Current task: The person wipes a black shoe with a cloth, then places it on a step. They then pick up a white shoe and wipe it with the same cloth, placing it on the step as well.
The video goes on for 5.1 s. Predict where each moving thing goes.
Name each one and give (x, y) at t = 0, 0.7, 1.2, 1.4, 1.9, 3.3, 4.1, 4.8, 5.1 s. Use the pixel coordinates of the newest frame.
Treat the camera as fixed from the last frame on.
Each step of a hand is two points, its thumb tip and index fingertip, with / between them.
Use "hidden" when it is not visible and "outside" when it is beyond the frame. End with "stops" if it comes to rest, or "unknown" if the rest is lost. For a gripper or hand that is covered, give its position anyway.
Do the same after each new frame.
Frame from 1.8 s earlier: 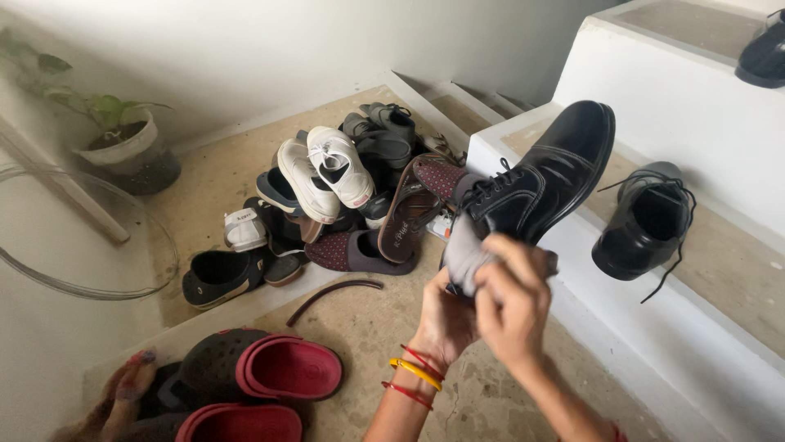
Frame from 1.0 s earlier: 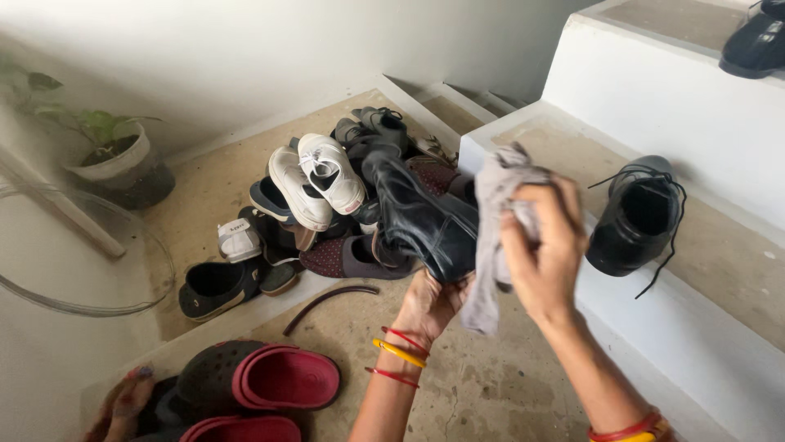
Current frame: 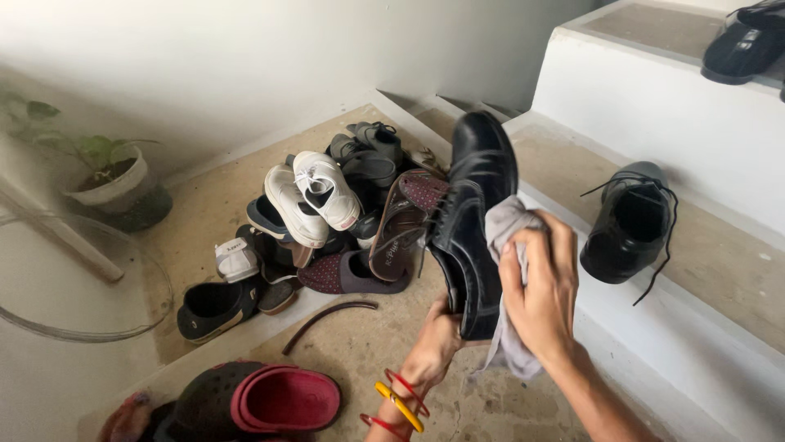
black lace-up dress shoe: (473, 221) (495, 245) (471, 250) (442, 198) (437, 314) (436, 341) (454, 335) stops
grey cloth: (512, 264) (463, 269) (551, 222) (442, 317) (502, 289) (445, 353) (441, 352) (446, 330) (471, 342)
left hand: (464, 318)/(474, 285) (432, 286)/(395, 254) (405, 294)/(379, 258) (398, 280)/(369, 247) (400, 313)/(378, 286) (402, 345)/(393, 314) (404, 341)/(394, 312) (405, 332)/(397, 309) (406, 334)/(397, 308)
right hand: (511, 250)/(520, 246) (441, 277)/(436, 283) (536, 250)/(545, 246) (451, 301)/(461, 297) (508, 287)/(519, 275) (438, 346)/(426, 331) (414, 316)/(398, 309) (447, 330)/(428, 317) (465, 329)/(446, 316)

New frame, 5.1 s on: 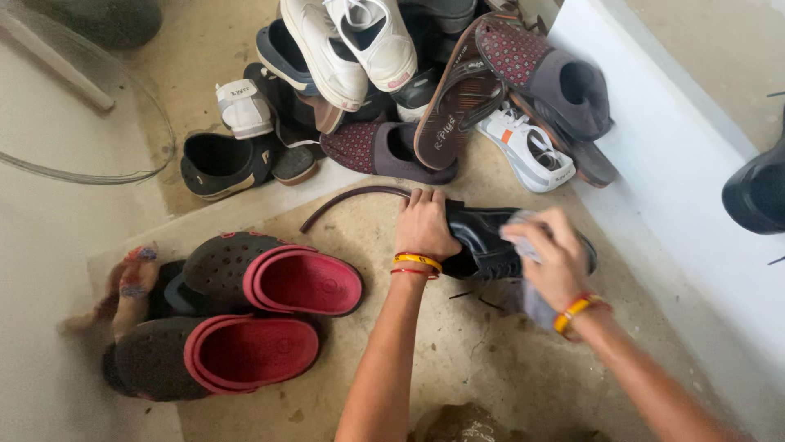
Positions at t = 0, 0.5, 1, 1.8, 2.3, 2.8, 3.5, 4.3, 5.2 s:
black lace-up dress shoe: (497, 243) (505, 240) (507, 229) (528, 219) (534, 222) (503, 230) (502, 230) (511, 228) (512, 229)
grey cloth: (531, 264) (542, 278) (525, 271) (505, 234) (503, 233) (546, 226) (541, 217) (546, 252) (547, 262)
left hand: (446, 236)/(440, 204) (450, 225)/(443, 200) (451, 219)/(439, 197) (459, 221)/(440, 194) stops
right hand: (525, 246)/(508, 229) (545, 269)/(533, 252) (533, 258)/(536, 243) (481, 230)/(470, 217) (490, 219)/(479, 198) (571, 213)/(575, 190) (525, 198)/(508, 189) (593, 206)/(615, 191) (576, 287)/(555, 258)

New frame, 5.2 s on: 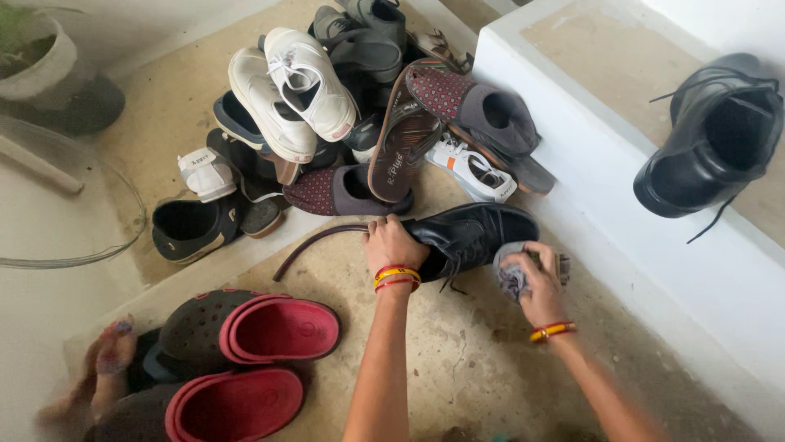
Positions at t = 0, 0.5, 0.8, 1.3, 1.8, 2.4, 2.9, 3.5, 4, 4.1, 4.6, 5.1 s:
black lace-up dress shoe: (466, 241) (468, 210) (470, 177) (455, 166) (475, 163) (529, 140) outside (689, 46) (681, 57) (683, 55) (658, 61) (671, 71)
black lace-up dress shoe: (709, 139) (709, 139) (709, 139) (709, 139) (709, 139) (709, 139) (709, 139) (769, 100) outside outside stops
grey cloth: (518, 269) (540, 206) (496, 299) (486, 254) (484, 262) (526, 280) stops
left hand: (417, 243)/(397, 225) (415, 250)/(404, 238) (439, 246)/(443, 257) (448, 233)/(457, 239) (448, 240)/(450, 247) (487, 213)/(478, 207) (754, 54)/(705, 7) (699, 107)/(616, 32) (653, 153)/(645, 101) (655, 155)/(650, 92) (633, 168)/(606, 80) (661, 161)/(627, 67)
right hand: (533, 284)/(508, 261) (553, 229)/(551, 196) (516, 285)/(501, 269) (507, 288)/(466, 261) (509, 298)/(475, 281) (579, 244)/(594, 199) outside/(757, 87) (681, 168)/(768, 115) (707, 176)/(779, 140) (758, 141)/outside (697, 42)/(703, 40) (698, 39)/(692, 59)

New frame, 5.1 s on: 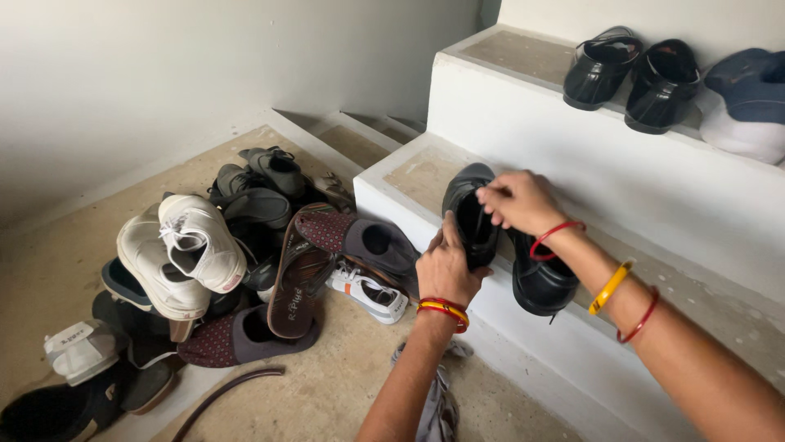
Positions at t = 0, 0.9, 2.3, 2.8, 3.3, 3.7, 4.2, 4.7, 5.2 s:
black lace-up dress shoe: (470, 214) (475, 201) (486, 202) (486, 202) (487, 192) (487, 195) (491, 198) (468, 192) (467, 15)
black lace-up dress shoe: (541, 258) (541, 258) (555, 238) (554, 238) (555, 235) (545, 214) (546, 208) (529, 202) (526, 21)
left hand: (488, 273)/(443, 213) (507, 237)/(499, 182) (551, 253)/(555, 251) (564, 263)/(556, 258) (489, 241)/(486, 209) (484, 247)/(472, 229) (463, 260)/(452, 206) (422, 215)/(425, 152) (422, 136)/(420, 75)
right hand: (481, 191)/(484, 202) (579, 224)/(566, 209) (569, 241)/(564, 232) (592, 261)/(566, 253) (540, 294)/(552, 262) (521, 268)/(536, 248) (474, 259)/(488, 219) (465, 239)/(480, 211) (450, 74)/(466, 54)

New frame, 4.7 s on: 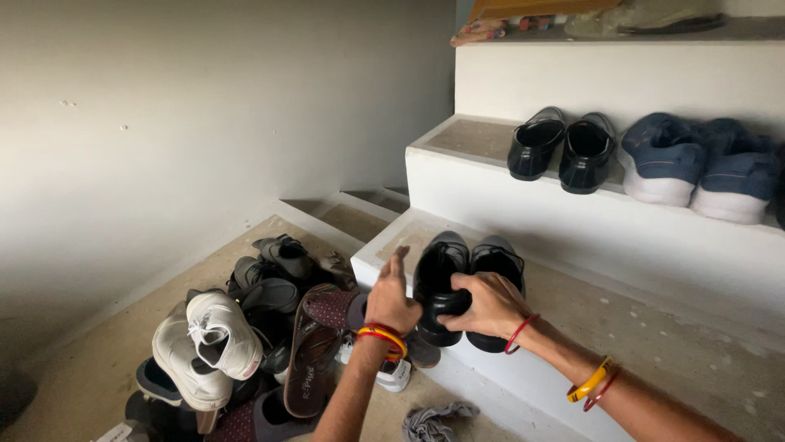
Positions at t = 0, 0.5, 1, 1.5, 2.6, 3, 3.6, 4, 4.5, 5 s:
black lace-up dress shoe: (440, 282) (423, 137) (446, 121) (447, 120) (440, 145) (440, 145) hidden hidden hidden hidden
black lace-up dress shoe: (495, 285) (472, 135) (490, 120) (488, 127) (484, 147) (484, 147) hidden hidden hidden hidden
grey cloth: (438, 424) (438, 424) (438, 424) (438, 424) (438, 424) (438, 424) outside (326, 426) (349, 438) (362, 436)
white canvas sneaker: (224, 334) (224, 334) (224, 334) (224, 334) (224, 334) (224, 334) (224, 334) (220, 329) (239, 382) outside
white canvas sneaker: (189, 363) (189, 363) (189, 363) (189, 363) (189, 363) (189, 363) (189, 363) (165, 369) (185, 414) outside
left hand: (407, 303)/(403, 248) (400, 233)/(392, 186) (432, 237)/(431, 199) (443, 240)/(443, 205) (382, 300)/(369, 264) (395, 381)/(382, 342) (330, 432)/(318, 398) (243, 359)/(203, 332) outside/(241, 441) outside
right hand: (446, 323)/(457, 294) (419, 179)/(430, 161) (444, 139)/(452, 121) (443, 132)/(456, 115) (431, 193)/(411, 163) (398, 371)/(378, 332) (389, 403)/(383, 393) (323, 383)/(315, 380) (339, 400)/(329, 394) (350, 400)/(342, 395)

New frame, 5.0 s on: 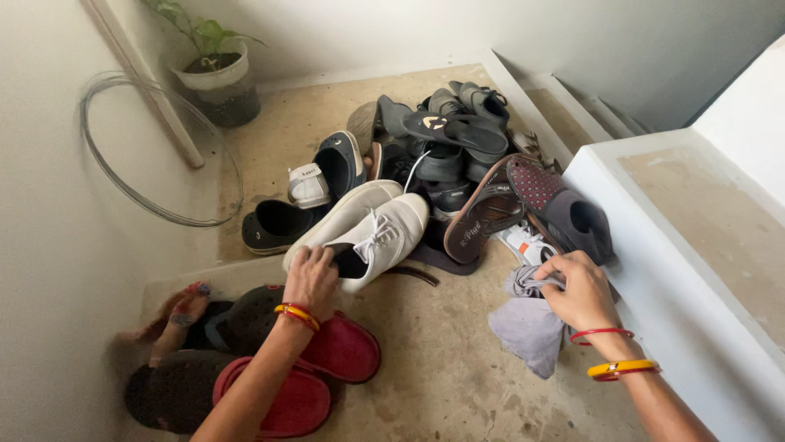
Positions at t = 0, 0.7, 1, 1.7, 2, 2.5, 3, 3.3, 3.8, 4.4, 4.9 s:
grey cloth: (530, 319) (572, 316) (643, 361) (666, 373) (575, 384) (567, 378) (521, 380) (605, 369) (626, 409) (684, 366) (588, 383)
white canvas sneaker: (380, 242) (461, 299) (559, 353) (536, 381) (521, 379) (526, 375) (543, 378) (531, 375) (532, 380) (579, 376) (539, 347)
white canvas sneaker: (340, 223) (395, 292) (469, 354) (568, 327) stops
left hand: (329, 298)/(330, 277) (405, 386)/(436, 341) (485, 437)/(529, 399) (501, 405)/(508, 356) (520, 408)/(503, 343) (517, 402)/(506, 350) (514, 399)/(506, 349) (517, 399)/(504, 348) (521, 370)/(507, 358) (622, 345)/(619, 306) (548, 283)/(570, 288)
right hand: (548, 284)/(541, 274) (606, 288)/(598, 275) (672, 332)/(665, 318) (715, 356)/(706, 343) (538, 375)/(547, 347) (535, 374)/(535, 357) (519, 399)/(508, 372) (601, 370)/(594, 342) (643, 384)/(647, 375) (656, 365)/(674, 327) (585, 407)/(591, 369)

